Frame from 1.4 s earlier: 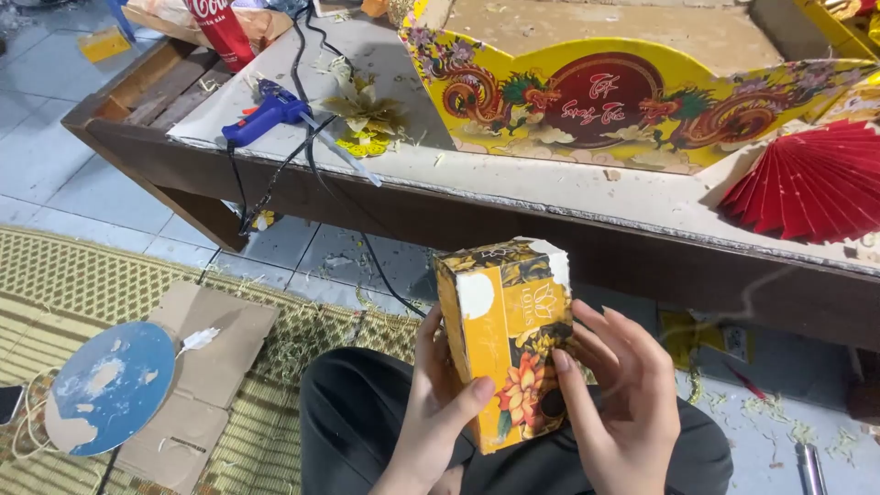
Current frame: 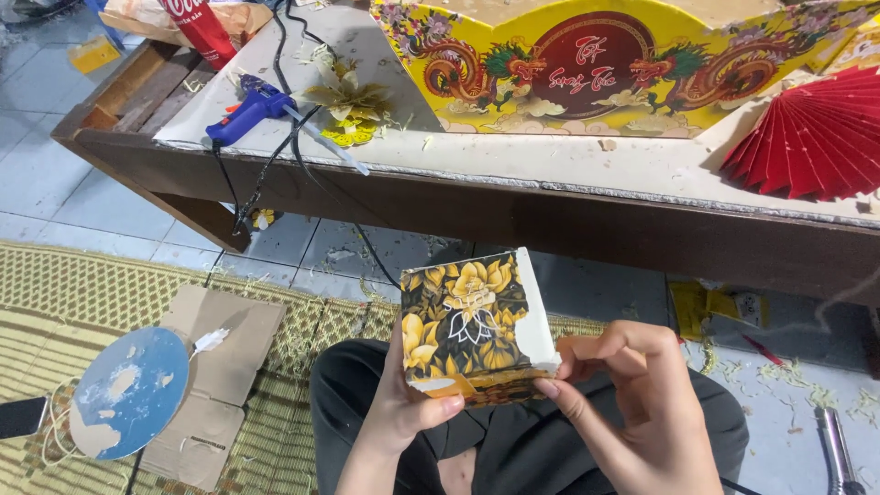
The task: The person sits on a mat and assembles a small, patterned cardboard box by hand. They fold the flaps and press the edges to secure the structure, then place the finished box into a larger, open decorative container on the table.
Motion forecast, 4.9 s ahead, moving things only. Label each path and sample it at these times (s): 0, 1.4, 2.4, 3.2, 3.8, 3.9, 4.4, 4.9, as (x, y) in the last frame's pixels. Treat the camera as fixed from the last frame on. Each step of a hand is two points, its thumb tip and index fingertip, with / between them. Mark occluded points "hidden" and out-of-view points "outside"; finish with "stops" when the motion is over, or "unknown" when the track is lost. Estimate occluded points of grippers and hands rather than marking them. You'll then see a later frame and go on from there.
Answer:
small yellow and black floral cardboard box: (476, 327) (466, 339) (466, 339) (453, 389) (445, 384) (445, 369) (465, 326) (485, 331)
left hand: (452, 406)/(438, 305) (442, 416)/(435, 319) (437, 414)/(431, 320) (424, 335)/(441, 289) (403, 416)/(415, 364) (404, 441)/(415, 387) (425, 441)/(432, 373) (445, 394)/(444, 325)
right hand: (557, 396)/(599, 352) (551, 408)/(610, 397) (563, 420)/(631, 407) (500, 477)/(533, 472) (501, 454)/outside (511, 442)/(598, 482) (536, 394)/(610, 400) (560, 373)/(632, 344)

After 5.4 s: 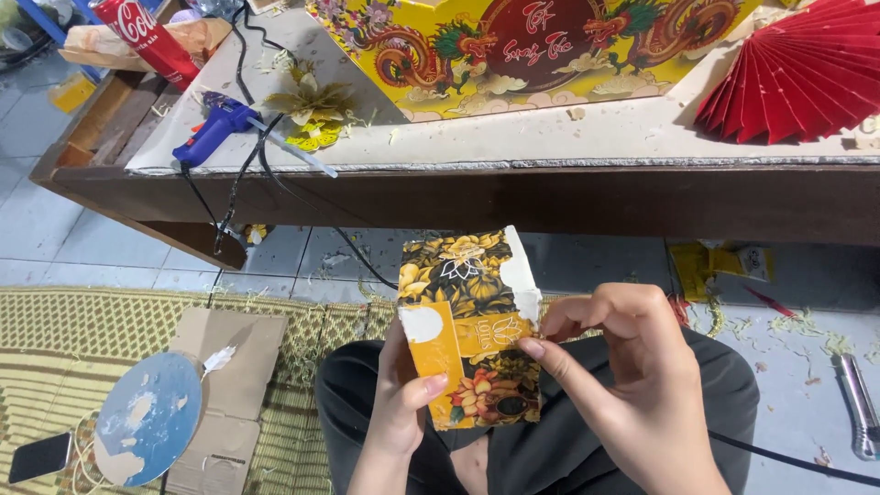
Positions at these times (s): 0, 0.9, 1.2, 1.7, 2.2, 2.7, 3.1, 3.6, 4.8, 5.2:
small yellow and black floral cardboard box: (470, 327) (474, 334) (473, 337) (475, 339) (477, 343) (484, 350) (487, 355) (478, 345) (477, 334) (486, 341)
left hand: (440, 388)/(438, 302) (435, 384)/(442, 299) (431, 382)/(444, 297) (429, 383)/(444, 300) (427, 382)/(445, 301) (433, 382)/(457, 311) (426, 351)/(469, 335) (435, 357)/(463, 315) (438, 377)/(439, 299) (444, 371)/(454, 306)
right hand: (537, 354)/(586, 316) (538, 354)/(591, 320) (537, 354)/(594, 324) (538, 359)/(596, 328) (543, 367)/(600, 334) (550, 368)/(605, 338) (554, 353)/(605, 332) (560, 349)/(604, 310) (557, 349)/(584, 319) (557, 333)/(547, 339)

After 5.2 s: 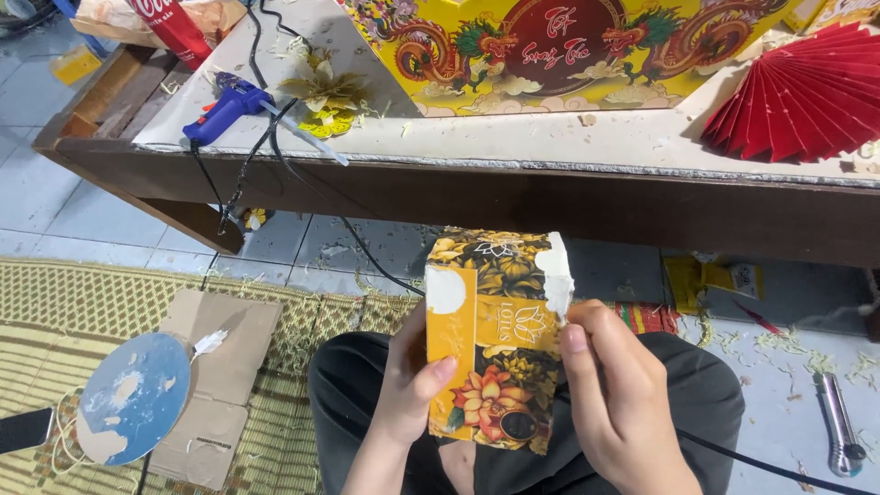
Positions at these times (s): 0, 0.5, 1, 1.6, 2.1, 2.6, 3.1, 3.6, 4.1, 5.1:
small yellow and black floral cardboard box: (495, 338) (503, 342) (505, 339) (506, 322) (503, 318) (498, 335) (493, 317) (485, 300) (484, 297) (490, 330)
left hand: (451, 366)/(462, 303) (456, 369)/(472, 307) (461, 369)/(456, 285) (467, 362)/(449, 278) (468, 372)/(443, 280) (454, 372)/(451, 283) (464, 364)/(434, 275) (471, 368)/(425, 279) (471, 368)/(424, 279) (457, 355)/(441, 286)
right hand: (570, 334)/(557, 339) (585, 339)/(561, 349) (581, 331)/(569, 325) (563, 340)/(630, 317) (568, 348)/(627, 328) (561, 363)/(617, 331) (562, 333)/(611, 313) (554, 323)/(609, 311) (552, 321)/(602, 303) (550, 334)/(599, 316)

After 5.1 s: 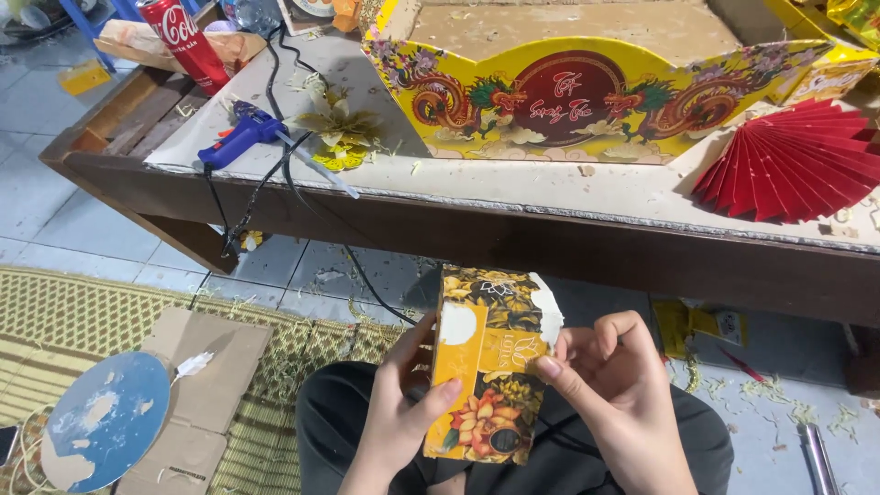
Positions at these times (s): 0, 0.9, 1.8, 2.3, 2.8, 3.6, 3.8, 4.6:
small yellow and black floral cardboard box: (492, 363) (477, 342) (491, 367) (507, 383) (535, 358) (538, 353) (532, 357) (543, 337)
left hand: (459, 386)/(445, 317) (459, 383)/(419, 305) (457, 388)/(445, 320) (446, 374)/(485, 371) (490, 378)/(471, 346) (470, 363)/(426, 368) (471, 365)/(423, 368) (466, 350)/(430, 365)
right hand: (551, 371)/(598, 355) (565, 361)/(604, 340) (560, 361)/(548, 353) (574, 409)/(541, 337) (510, 394)/(582, 298) (494, 401)/(603, 318) (497, 398)/(598, 314) (490, 395)/(619, 330)

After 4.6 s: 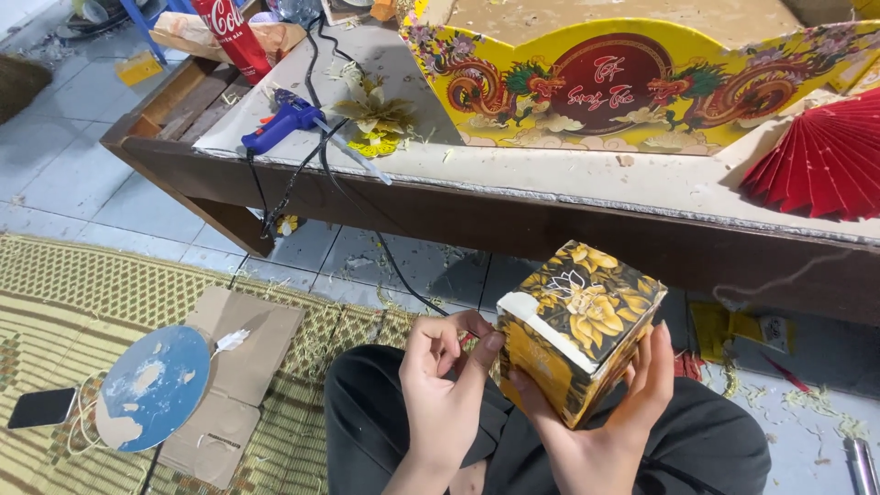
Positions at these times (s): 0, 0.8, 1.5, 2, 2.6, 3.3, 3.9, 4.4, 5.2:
small yellow and black floral cardboard box: (577, 334) (561, 359) (578, 343) (580, 343) (575, 339) (579, 339) (566, 341) (567, 346) (586, 321)
left hand: (497, 343)/(459, 356) (494, 347)/(457, 375) (498, 349)/(461, 354) (508, 353)/(473, 359) (500, 351)/(462, 349) (491, 342)/(455, 346) (494, 333)/(454, 369) (500, 337)/(463, 342) (496, 326)/(470, 337)
right hand: (519, 390)/(660, 331) (519, 395)/(644, 331) (515, 391)/(658, 339) (518, 391)/(663, 338) (511, 390)/(656, 335) (510, 388)/(653, 345) (511, 385)/(643, 323) (529, 375)/(654, 313) (516, 371)/(663, 322)

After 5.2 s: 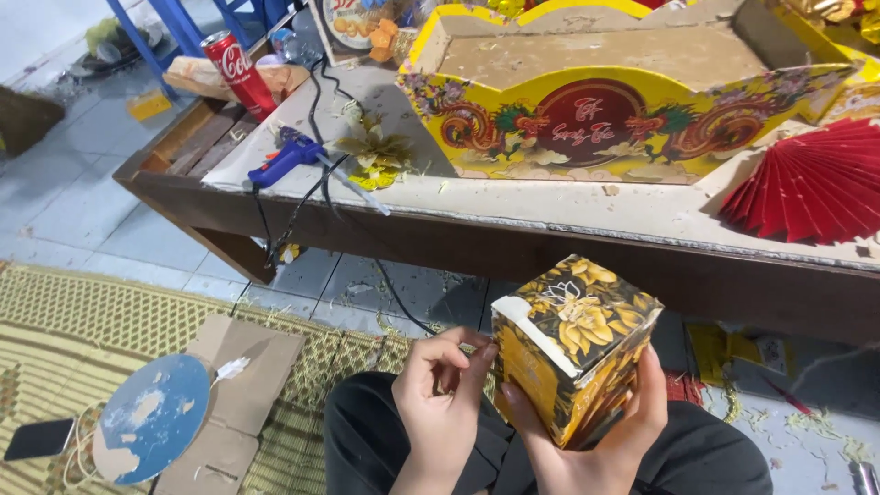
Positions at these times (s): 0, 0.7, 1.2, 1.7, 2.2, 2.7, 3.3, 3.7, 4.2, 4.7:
small yellow and black floral cardboard box: (575, 349) (580, 358) (576, 357) (587, 342) (597, 320) (635, 176) (635, 164) (627, 155) (622, 151) (621, 150)
left hand: (490, 356)/(464, 366) (515, 370)/(484, 397) (501, 353)/(465, 354) (514, 329)/(507, 323) (490, 279)/(485, 268) (471, 164)/(465, 163) (469, 162)/(468, 161) (483, 147)/(487, 142) (588, 142)/(570, 133) (578, 140)/(568, 148)
right hand: (510, 400)/(646, 349) (531, 395)/(658, 338) (530, 401)/(661, 340) (531, 387)/(659, 326) (559, 346)/(685, 286) (600, 195)/(722, 116) (601, 195)/(715, 112) (594, 171)/(691, 89) (586, 175)/(686, 88) (584, 178)/(680, 96)

